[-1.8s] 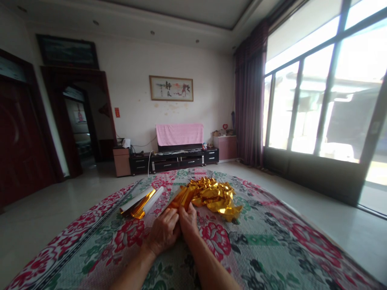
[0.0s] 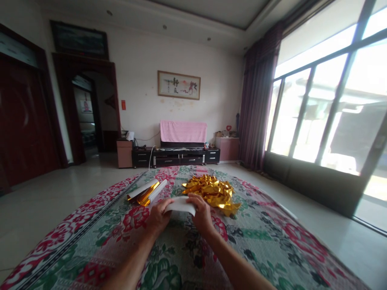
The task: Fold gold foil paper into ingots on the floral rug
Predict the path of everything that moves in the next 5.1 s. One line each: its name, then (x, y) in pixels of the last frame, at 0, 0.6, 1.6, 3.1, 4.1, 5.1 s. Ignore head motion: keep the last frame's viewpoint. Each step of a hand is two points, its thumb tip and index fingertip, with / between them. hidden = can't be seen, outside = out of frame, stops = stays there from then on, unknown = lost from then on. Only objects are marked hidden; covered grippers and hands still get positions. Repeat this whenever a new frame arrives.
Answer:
gold foil sheet with white backing: (181, 206) (183, 221) (186, 214) (186, 210) stops
left hand: (171, 208)/(175, 201) (173, 222)/(178, 218) (178, 212)/(179, 208) (178, 205)/(175, 196) (175, 202)/(175, 201) (175, 201)/(175, 201)
right hand: (192, 210)/(187, 203) (198, 224)/(188, 223) (197, 214)/(195, 211) (195, 205)/(192, 205) (199, 201)/(197, 201) (200, 200)/(197, 203)

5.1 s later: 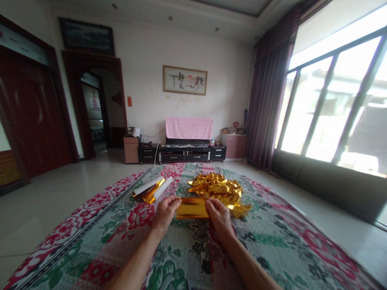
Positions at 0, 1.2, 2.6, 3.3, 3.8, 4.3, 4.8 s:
gold foil sheet with white backing: (192, 208) (191, 213) (191, 217) stops
left hand: (181, 200)/(181, 200) (179, 206)/(180, 207) (182, 212)/(181, 213) (190, 223)/(181, 213) (184, 223)/(181, 213) (179, 225)/(181, 214) (173, 225)/(179, 218)
right hand: (207, 200)/(204, 203) (205, 207)/(202, 207) (202, 214)/(200, 215) (197, 222)/(200, 216) (204, 222)/(199, 216) stops

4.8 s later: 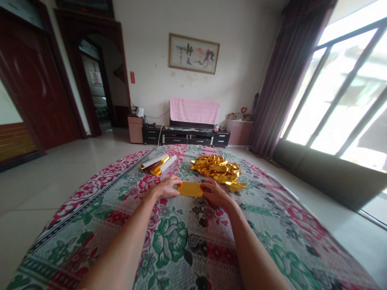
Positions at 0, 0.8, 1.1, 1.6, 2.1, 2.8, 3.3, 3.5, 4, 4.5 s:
gold foil sheet with white backing: (190, 189) (191, 188) (191, 187) (191, 189) (191, 189) (191, 189) (191, 189) (191, 192) (193, 181) (189, 178)
left hand: (176, 193)/(182, 189) (188, 192)/(182, 186) (189, 191)/(182, 186) (184, 193)/(182, 186) (178, 194)/(182, 189) (183, 192)/(184, 186) (182, 191)/(185, 175) (181, 191)/(184, 174) (184, 175)/(180, 171) (185, 173)/(184, 176)
right hand: (204, 194)/(200, 188) (199, 191)/(201, 188) (193, 192)/(201, 188) (198, 195)/(201, 188) (203, 195)/(201, 190) (202, 189)/(200, 182) (199, 191)/(198, 179) (202, 191)/(197, 180) (199, 181)/(198, 173) (198, 179)/(201, 170)

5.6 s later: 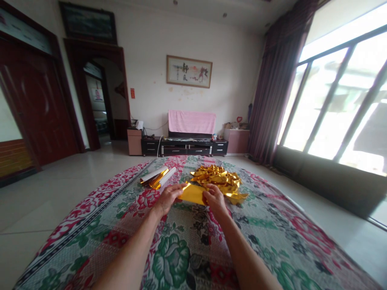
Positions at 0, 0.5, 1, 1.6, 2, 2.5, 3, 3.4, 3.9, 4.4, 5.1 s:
gold foil sheet with white backing: (193, 193) (192, 193) (191, 191) (189, 199) stops
left hand: (183, 192)/(186, 186) (181, 194)/(184, 189) (179, 193)/(183, 188) (176, 198)/(181, 197) (177, 200)/(182, 201) (184, 206)/(187, 206) (181, 196)/(184, 191) (182, 195)/(182, 193) (179, 197)/(183, 199) stops
right hand: (204, 192)/(207, 186) (204, 189)/(206, 188) (205, 193)/(200, 188) (203, 205)/(195, 197) (197, 208)/(191, 207) (197, 204)/(192, 206) (197, 197)/(196, 198) (198, 196)/(201, 199) stops

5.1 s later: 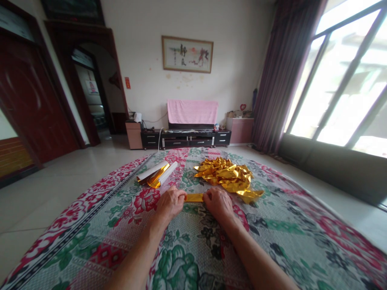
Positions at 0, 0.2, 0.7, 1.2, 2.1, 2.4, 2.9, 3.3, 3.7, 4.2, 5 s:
left hand: (182, 195)/(186, 197) (182, 196)/(186, 197) (182, 196)/(185, 197) (181, 195)/(184, 194) (181, 199)/(179, 194) (181, 200)/(180, 195) (182, 203)/(181, 196) (182, 205)/(181, 200) (182, 204)/(183, 201) (182, 198)/(184, 190) (182, 192)/(184, 192)

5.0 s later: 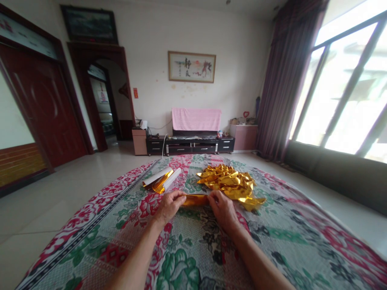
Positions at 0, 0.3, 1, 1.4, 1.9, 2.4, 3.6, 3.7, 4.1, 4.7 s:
gold foil sheet with white backing: (196, 200) (196, 201) (196, 205) (196, 206) (194, 207) (194, 206) (196, 193) (193, 199) (197, 209) (199, 208)
left hand: (185, 197)/(187, 198) (185, 198)/(187, 198) (182, 201)/(184, 203) (183, 202)/(184, 204) (182, 204)/(184, 200) (182, 201)/(185, 196) (194, 195)/(198, 194) (195, 195)/(198, 195) (201, 205)/(203, 205) (200, 211)/(202, 207)
right hand: (211, 197)/(210, 199) (210, 197)/(208, 194) (208, 200)/(207, 203) (208, 201)/(206, 205) (206, 204)/(206, 206) (207, 202)/(205, 206) (212, 183)/(203, 187) (213, 183)/(202, 187) (204, 189)/(200, 194) (206, 190)/(205, 196)

